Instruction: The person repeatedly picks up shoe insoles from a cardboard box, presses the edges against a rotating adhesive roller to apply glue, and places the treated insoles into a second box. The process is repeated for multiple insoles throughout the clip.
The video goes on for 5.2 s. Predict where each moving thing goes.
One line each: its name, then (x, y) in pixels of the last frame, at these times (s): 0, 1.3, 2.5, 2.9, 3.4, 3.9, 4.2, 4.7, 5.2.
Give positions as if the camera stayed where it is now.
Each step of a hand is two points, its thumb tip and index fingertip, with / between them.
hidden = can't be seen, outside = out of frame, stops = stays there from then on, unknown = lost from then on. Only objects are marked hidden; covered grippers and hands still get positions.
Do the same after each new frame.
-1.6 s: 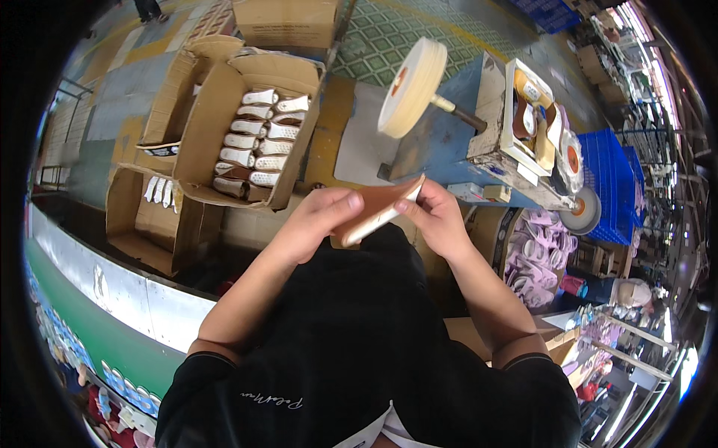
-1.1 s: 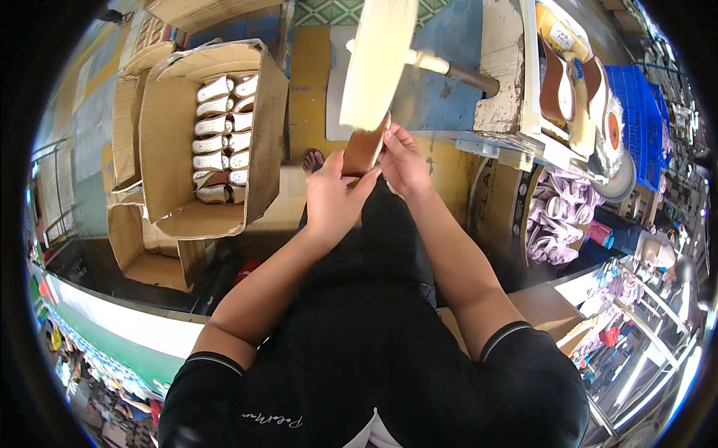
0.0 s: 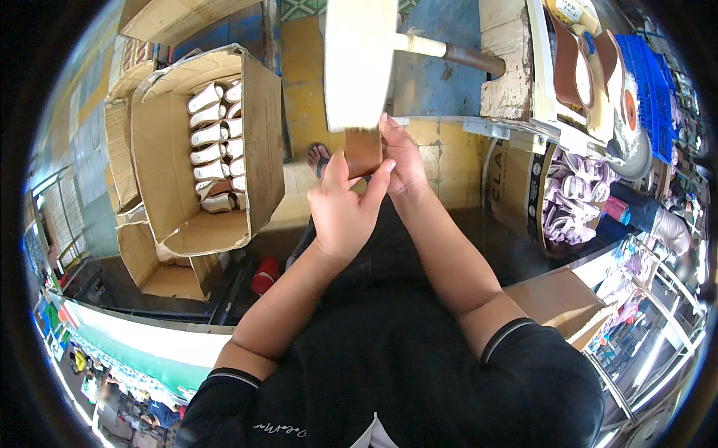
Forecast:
brown wedge shoe sole with white top: (363, 148) (366, 168) (353, 145) (368, 175) (357, 247) (348, 284) (322, 383) outside outside
left hand: (384, 159)/(359, 157) (383, 206)/(352, 189) (380, 161)/(347, 157) (362, 218)/(343, 188) (334, 271)/(314, 245) (329, 311)/(292, 283) (312, 385)/(241, 370) outside outside
right hand: (381, 111)/(366, 111) (388, 138)/(379, 131) (378, 109)/(368, 110) (396, 160)/(388, 142) (391, 263)/(388, 234) (387, 291)/(391, 251) (373, 393)/(391, 387) outside outside

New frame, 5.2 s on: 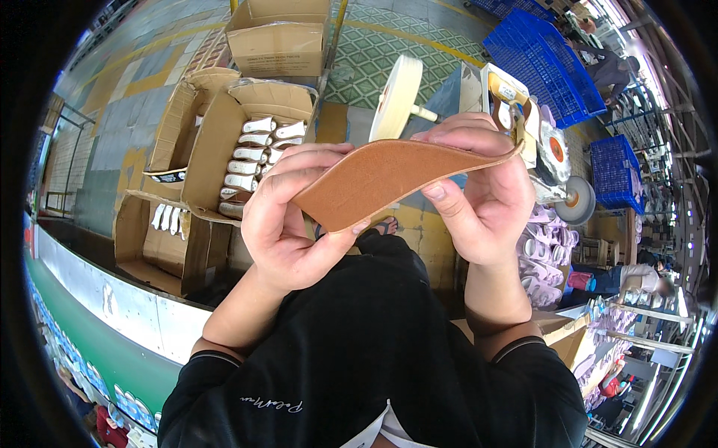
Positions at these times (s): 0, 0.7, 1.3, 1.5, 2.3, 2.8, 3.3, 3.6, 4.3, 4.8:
brown wedge shoe sole with white top: (393, 175) (387, 166) (375, 161) (375, 175) (362, 181) (358, 183) (363, 182) (363, 184) (354, 188) (352, 188)
left hand: (363, 221)/(333, 173) (360, 217)/(338, 161) (350, 209)/(319, 151) (354, 209)/(334, 167) (352, 210)/(332, 178) (344, 217)/(326, 185) (351, 216)/(332, 184) (349, 217)/(332, 187) (344, 223)/(324, 192) (339, 218)/(320, 188)
right hand: (416, 183)/(432, 139) (418, 178)/(432, 141) (415, 174)/(438, 120) (414, 179)/(443, 108) (387, 185)/(399, 137) (381, 190)/(390, 146) (389, 190)/(396, 148) (385, 192)/(393, 151) (376, 197)/(381, 157) (384, 197)/(381, 163)

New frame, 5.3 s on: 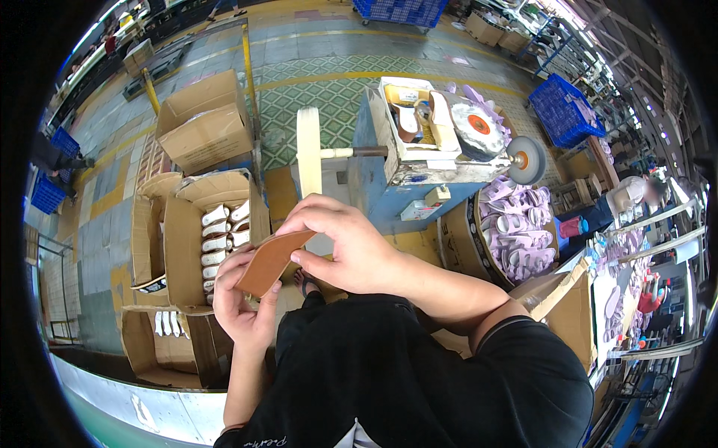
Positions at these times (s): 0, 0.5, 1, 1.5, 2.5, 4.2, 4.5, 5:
brown wedge shoe sole with white top: (273, 259) (280, 262) (281, 262) (283, 263) (280, 266) (307, 240) (315, 224) (318, 245)
left hand: (277, 282)/(253, 267) (287, 284)/(261, 272) (287, 286)/(262, 272) (288, 286)/(263, 273) (292, 290)/(261, 274) (301, 253)/(290, 248) (313, 227)/(298, 228) (333, 270)/(315, 254)
right hand: (298, 257)/(287, 236) (304, 260)/(294, 240) (305, 261)/(297, 244) (309, 256)/(293, 241) (306, 259)/(281, 218) (321, 236)/(319, 232) (328, 221)/(327, 221) (315, 256)/(312, 246)

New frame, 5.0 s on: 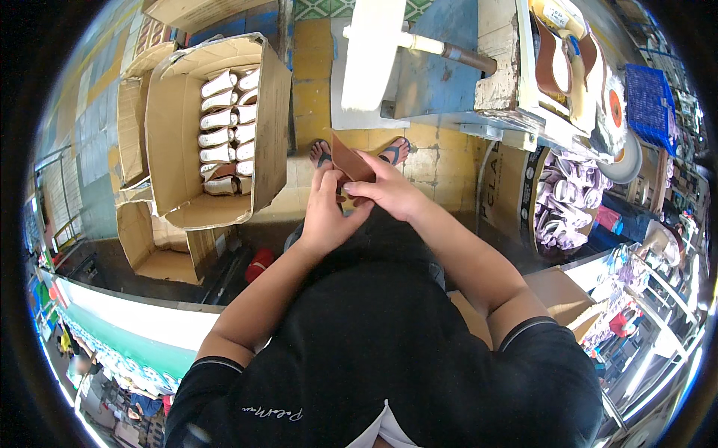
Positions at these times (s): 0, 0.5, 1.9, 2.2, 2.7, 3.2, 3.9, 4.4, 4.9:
brown wedge shoe sole with white top: (351, 164) (358, 141) (349, 114) (337, 101) (366, 131) (366, 157) (345, 113) (334, 109) (321, 196)
left hand: (364, 203)/(345, 176) (339, 144)/(329, 134) (346, 110)/(325, 95) (331, 96)/(309, 74) (356, 134)/(333, 126) (357, 161)/(328, 144) (341, 113)/(316, 105) (329, 110)/(301, 92) (300, 196)/(270, 195)
right hand: (345, 186)/(342, 159) (365, 154)/(372, 143) (356, 123)/(362, 121) (339, 114)/(335, 114) (377, 137)/(394, 126) (381, 166)/(394, 136) (354, 121)/(365, 124) (339, 121)/(349, 119) (351, 196)/(357, 160)

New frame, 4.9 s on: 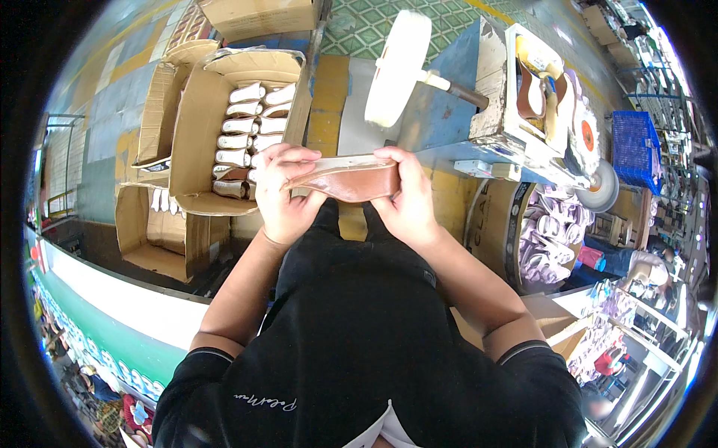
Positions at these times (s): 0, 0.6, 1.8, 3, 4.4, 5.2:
brown wedge shoe sole with white top: (347, 179) (350, 229) (358, 245) (365, 140) (373, 132) (396, 127)
left hand: (328, 178)/(308, 166) (325, 221)/(289, 230) (340, 237)/(299, 239) (363, 134)/(344, 132) (370, 130)/(354, 124) (388, 130)/(384, 133)
right hand: (368, 188)/(380, 152) (389, 227)/(405, 187) (398, 237)/(418, 213) (373, 148)/(385, 150) (381, 138)/(394, 139) (406, 129)/(428, 110)

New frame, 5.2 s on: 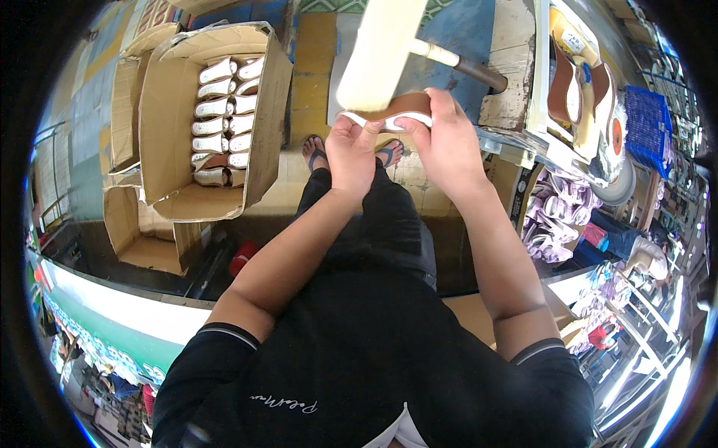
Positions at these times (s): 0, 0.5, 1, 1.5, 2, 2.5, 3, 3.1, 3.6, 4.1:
brown wedge shoe sole with white top: (387, 113) (401, 196) (359, 286) (326, 313) (331, 204) (352, 118) (338, 121) (336, 121) (332, 121) (352, 153)
left hand: (377, 116)/(372, 118) (389, 190)/(369, 161) (356, 293)/(280, 245) (305, 331)/(191, 309) (284, 222)/(262, 191) (349, 122)/(321, 105) (332, 124)/(310, 111) (329, 124)/(307, 113) (328, 124)/(307, 120) (340, 154)/(316, 143)
right hand: (399, 120)/(429, 93) (437, 202)/(450, 177) (416, 268)/(433, 272) (381, 291)/(411, 288) (361, 211)/(380, 171) (365, 128)/(384, 114) (354, 130)/(373, 120) (351, 130)/(370, 120) (348, 135)/(369, 122) (366, 165)/(381, 143)

